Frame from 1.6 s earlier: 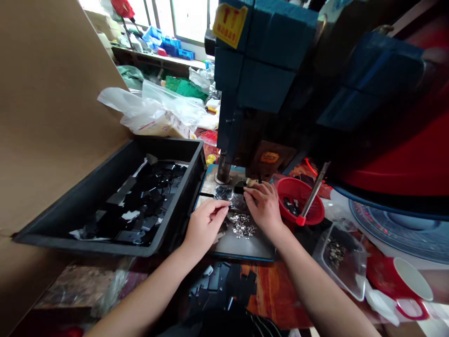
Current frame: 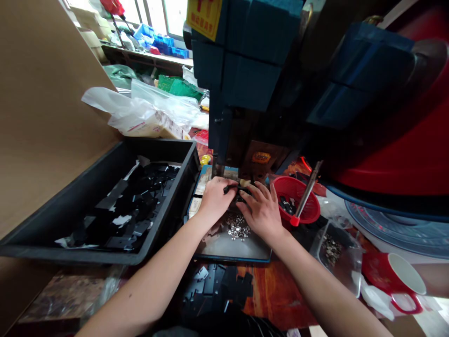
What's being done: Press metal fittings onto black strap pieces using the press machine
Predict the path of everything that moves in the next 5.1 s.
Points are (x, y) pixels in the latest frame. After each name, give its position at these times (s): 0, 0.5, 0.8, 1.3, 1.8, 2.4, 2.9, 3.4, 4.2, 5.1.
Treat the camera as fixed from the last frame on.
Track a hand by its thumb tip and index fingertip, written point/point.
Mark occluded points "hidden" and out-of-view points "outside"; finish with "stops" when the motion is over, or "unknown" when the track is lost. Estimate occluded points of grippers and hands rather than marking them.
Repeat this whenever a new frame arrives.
black strap piece: hidden hidden hidden hidden hidden hidden hidden hidden (218, 278) (225, 265)
left hand: (234, 188)/(238, 184) (217, 201)/(219, 196) (211, 218)/(215, 212) (212, 241)/(219, 234) (225, 249)/(231, 242) (234, 273)/(239, 273) (233, 276)/(235, 266) (217, 266)/(219, 258) (210, 298)/(210, 285) (216, 271)/(224, 285)
right hand: (238, 204)/(238, 193) (302, 225)/(280, 221) (295, 221)/(278, 222) (245, 191)/(247, 190) (274, 227)/(270, 213) (246, 264)/(226, 267) (246, 265)/(228, 269) (252, 269)/(240, 258) (223, 279)/(224, 274) (240, 260)/(234, 259)

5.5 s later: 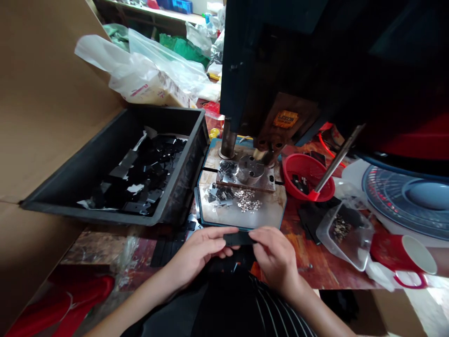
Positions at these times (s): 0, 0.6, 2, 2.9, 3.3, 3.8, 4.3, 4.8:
black strap piece: (239, 239) (235, 222) (249, 159) stops
left hand: (228, 243)/(238, 231) (222, 223)/(231, 218) (243, 161)/(248, 156) (214, 226)/(224, 218) (225, 202)/(230, 197) (228, 166)/(229, 161) (237, 162)/(239, 157) (244, 160)/(247, 159)
right hand: (257, 241)/(248, 239) (255, 218)/(254, 219) (255, 163)/(253, 158) (268, 227)/(263, 218) (269, 194)/(265, 195) (250, 171)/(248, 166) (251, 173)/(248, 165) (255, 174)/(252, 165)

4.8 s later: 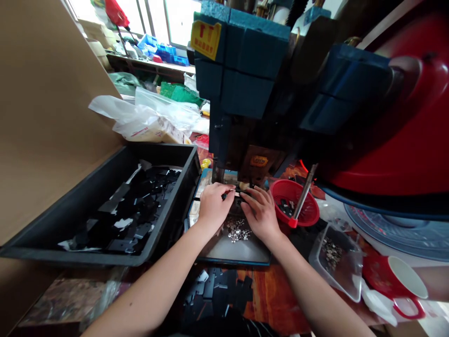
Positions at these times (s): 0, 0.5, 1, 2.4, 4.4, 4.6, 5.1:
left hand: (233, 191)/(236, 189) (232, 190)/(235, 186) (218, 206)/(219, 200) (223, 229)/(227, 221) stops
right hand: (244, 204)/(241, 195) (239, 203)/(239, 194) (299, 227)/(280, 223) (261, 191)/(260, 193) unknown

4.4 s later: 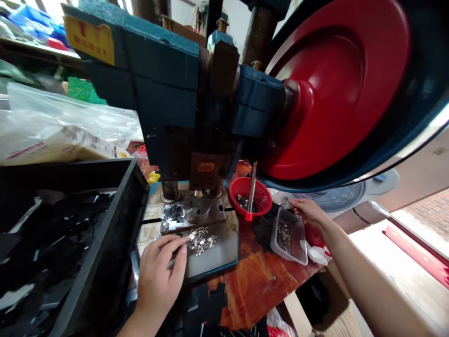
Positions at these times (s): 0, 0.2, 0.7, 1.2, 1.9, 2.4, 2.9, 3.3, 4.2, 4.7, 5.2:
black strap piece: hidden hidden hidden hidden hidden hidden hidden hidden hidden (185, 285) (189, 276)
left hand: (183, 247)/(186, 239) (183, 248)/(188, 240) (184, 249)/(189, 241) (184, 249)/(189, 241) (170, 252)/(175, 243) (170, 241)/(171, 233) (172, 238)/(175, 228) (160, 300)/(169, 282) (170, 334)/(175, 319) (171, 283)/(175, 274) (177, 258)/(186, 252)

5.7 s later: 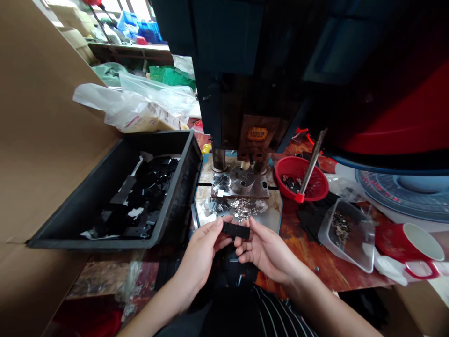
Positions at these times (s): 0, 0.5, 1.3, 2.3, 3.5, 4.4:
black strap piece: (236, 230) (236, 230) (238, 223) (241, 172) stops
left hand: (223, 219)/(232, 217) (224, 224)/(232, 222) (229, 225)/(231, 215) (237, 174)/(242, 167) (237, 174)/(242, 165) (223, 206)/(222, 201)
right hand: (251, 218)/(240, 228) (250, 218)/(241, 227) (251, 219)/(244, 214) (247, 173)/(245, 170) (246, 172)/(244, 169) (254, 223)/(247, 221)

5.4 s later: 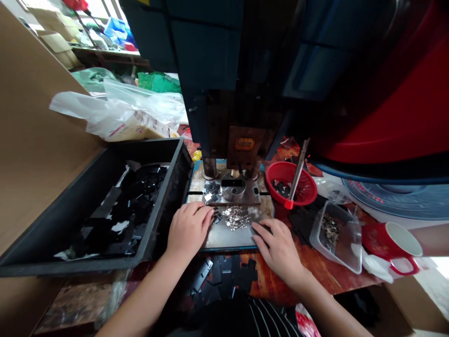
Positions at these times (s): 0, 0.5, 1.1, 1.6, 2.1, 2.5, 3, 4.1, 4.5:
small dark metal fitting plate: hidden (228, 218) (231, 216) (232, 218) (233, 217) (233, 218) (229, 216) (221, 181) (226, 179)
left hand: (211, 212)/(212, 211) (221, 219)/(226, 215) (226, 222)/(232, 213) (227, 222)/(233, 215) (227, 222)/(234, 215) (227, 222)/(233, 215) (227, 220)/(229, 213) (220, 181)/(222, 178) (223, 180)/(225, 177)
right hand: (258, 237)/(253, 225) (256, 248)/(251, 235) (260, 248)/(256, 234) (261, 249)/(257, 233) (260, 248)/(256, 232) (260, 248)/(256, 232) (262, 236)/(257, 235) (232, 192)/(231, 184) (239, 186)/(235, 181)

